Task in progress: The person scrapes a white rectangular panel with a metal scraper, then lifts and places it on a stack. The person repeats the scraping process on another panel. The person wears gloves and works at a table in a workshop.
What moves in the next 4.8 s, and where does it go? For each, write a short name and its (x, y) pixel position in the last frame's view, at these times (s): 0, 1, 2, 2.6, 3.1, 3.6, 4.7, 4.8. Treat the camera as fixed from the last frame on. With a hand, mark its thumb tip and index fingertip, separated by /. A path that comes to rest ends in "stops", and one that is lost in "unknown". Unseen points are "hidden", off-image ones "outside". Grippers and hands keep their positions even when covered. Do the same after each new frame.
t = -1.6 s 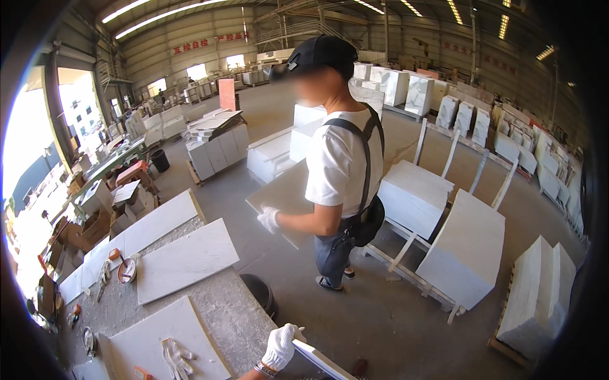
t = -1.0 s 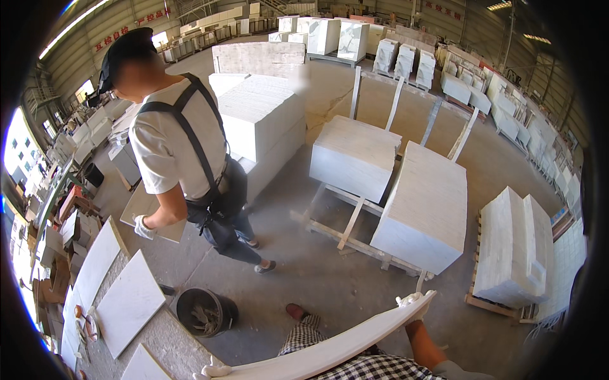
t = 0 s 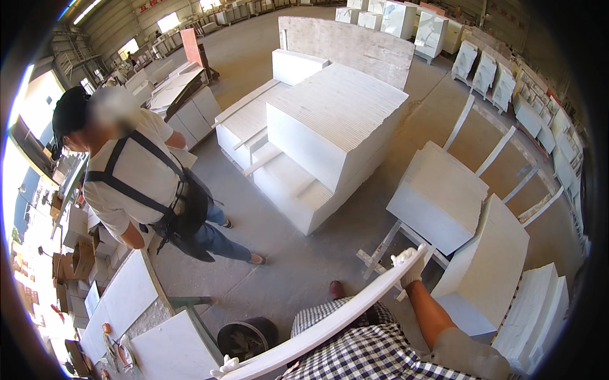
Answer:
white marble panel: (338, 321) (270, 225) (276, 180) (284, 171) (286, 173) (303, 151) stops
left hand: (224, 368)/(227, 356) (187, 238)/(194, 241) (244, 159)/(246, 161) (263, 155)/(264, 156) (264, 156)/(266, 158) (259, 136)/(265, 153) (284, 220)/(287, 222) (292, 224)/(295, 226)
right hand: (426, 247)/(411, 261) (381, 211)/(358, 215) (346, 229)/(355, 232) (346, 213)/(352, 218) (351, 215)/(359, 222) (360, 184)/(354, 187) (267, 324)/(273, 330) (259, 329)/(264, 335)

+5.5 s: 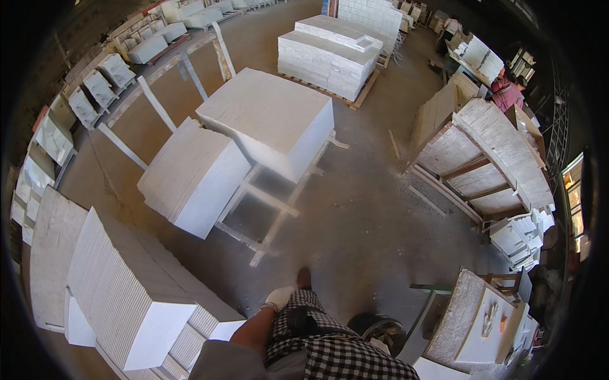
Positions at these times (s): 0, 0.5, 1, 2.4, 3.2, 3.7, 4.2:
white marble panel: (312, 141) (312, 141) (312, 141) (314, 144) (322, 148) (333, 160) (348, 166)
left hand: (289, 292)/(292, 291) (310, 252)/(306, 247) (327, 230)/(326, 230) (288, 178)/(283, 191) (299, 187)/(290, 199) (308, 193)/(299, 197) (331, 208)/(328, 214)
right hand: (367, 344)/(371, 340) (386, 304)/(385, 303) (426, 210)/(424, 210) (331, 105)/(335, 108) (343, 106)/(344, 109) (353, 122)/(351, 121) (370, 129)/(368, 128)

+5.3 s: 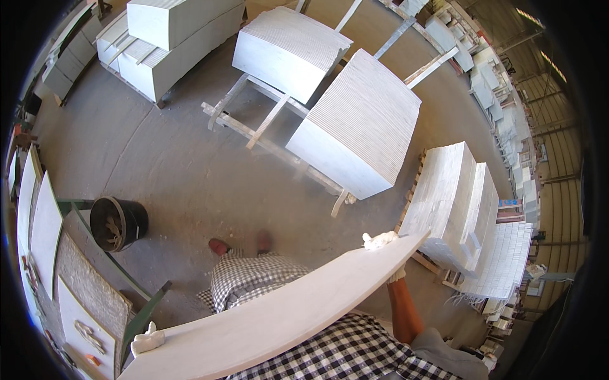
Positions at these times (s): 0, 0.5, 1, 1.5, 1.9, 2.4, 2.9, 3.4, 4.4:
white marble panel: (285, 315) (234, 371) outside outside outside outside outside (114, 368) (108, 360)
loose white glove with yellow cuff: (89, 335) (89, 335) (89, 335) (89, 335) (89, 335) (89, 335) (89, 335) (88, 325) outside
left hand: (159, 327)/(159, 332) outside outside outside outside outside outside outside outside
right hand: (381, 240)/(381, 249) (319, 260)/(321, 264) (170, 294)/(178, 298) (87, 325)/(98, 323) (75, 329)/(84, 327) (83, 342)/(89, 328) (97, 349)/(107, 355) (96, 322)/(95, 314) outside

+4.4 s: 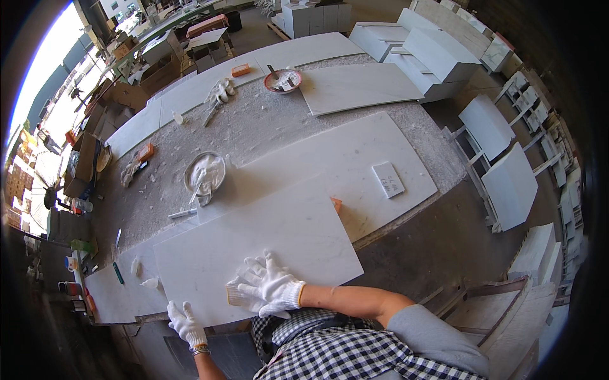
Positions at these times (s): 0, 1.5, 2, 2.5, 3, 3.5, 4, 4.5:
white marble panel: (257, 249) (248, 265) (252, 254) (239, 263) (253, 257) (255, 257) (265, 255) (269, 254)
loose white glove with yellow cuff: (247, 288) (268, 227) (176, 276) (396, 228) (189, 308) (269, 296) (410, 248) (382, 243)
left hand: (185, 304)/(170, 304) (176, 295)/(186, 295) (164, 305)/(177, 295) (159, 301)/(177, 290) (145, 299)/(161, 288) (161, 291)/(166, 282) (180, 278)/(179, 270) (188, 266)/(188, 255)
right hand: (260, 309)/(242, 281) (244, 251)/(253, 210) (176, 300)/(170, 277) (354, 243)/(381, 230) (184, 333)/(173, 316) (274, 301)/(261, 293) (421, 238)/(424, 228) (381, 281)/(386, 275)

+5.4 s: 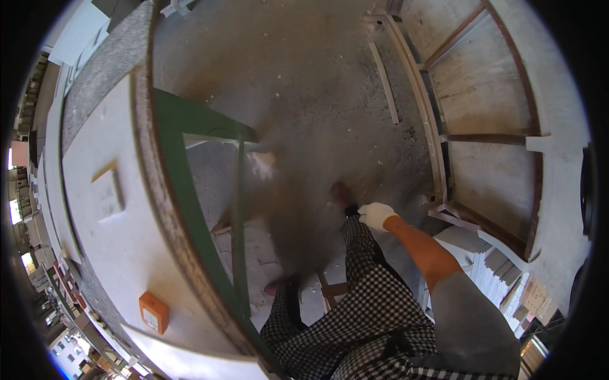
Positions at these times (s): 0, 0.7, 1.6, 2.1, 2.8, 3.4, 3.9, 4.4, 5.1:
white marble panel: (190, 363) hidden (236, 347) (236, 315) (248, 367) (240, 319) (245, 311) (246, 364) (253, 343)
loose white glove with yellow cuff: (263, 164) (263, 164) (339, 195) outside (171, 310) (265, 372) (201, 165) (92, 243) (92, 243)
left hand: (206, 378)/(183, 374) (160, 311)/(140, 312) (212, 376)/(186, 373) outside outside outside outside outside outside
right hand: (361, 220)/(360, 213) (259, 182)/(263, 173) (351, 189)/(350, 170) outside (206, 342)/(169, 324) (295, 379)/(270, 379) (126, 210)/(164, 154) (186, 285)/(172, 240) (185, 276)/(154, 233)

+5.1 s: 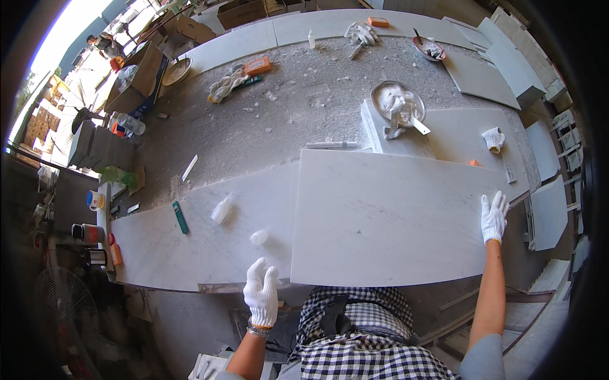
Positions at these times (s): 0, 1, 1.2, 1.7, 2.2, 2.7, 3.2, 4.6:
white marble panel: (395, 218) (400, 216) (401, 219) (406, 218) (393, 210) (403, 225) (404, 231) (402, 224)
small translucent glue bottle: (259, 237) (241, 256) (251, 250) (280, 224) (283, 233) (286, 244) (282, 247) (288, 245)
left hand: (272, 268)/(261, 258) (246, 247)/(243, 237) (249, 242)/(250, 232) (276, 221)/(268, 207) (271, 227)/(273, 221) (270, 241)/(275, 240) (263, 249)/(266, 261) (286, 239)/(293, 236)
right hand: (480, 198)/(498, 191) (458, 267)/(477, 249) (489, 266)/(505, 263) (378, 295)/(399, 264) (494, 257)/(501, 251) (479, 245)/(491, 239) (457, 204)/(480, 185) (283, 208)/(292, 171)

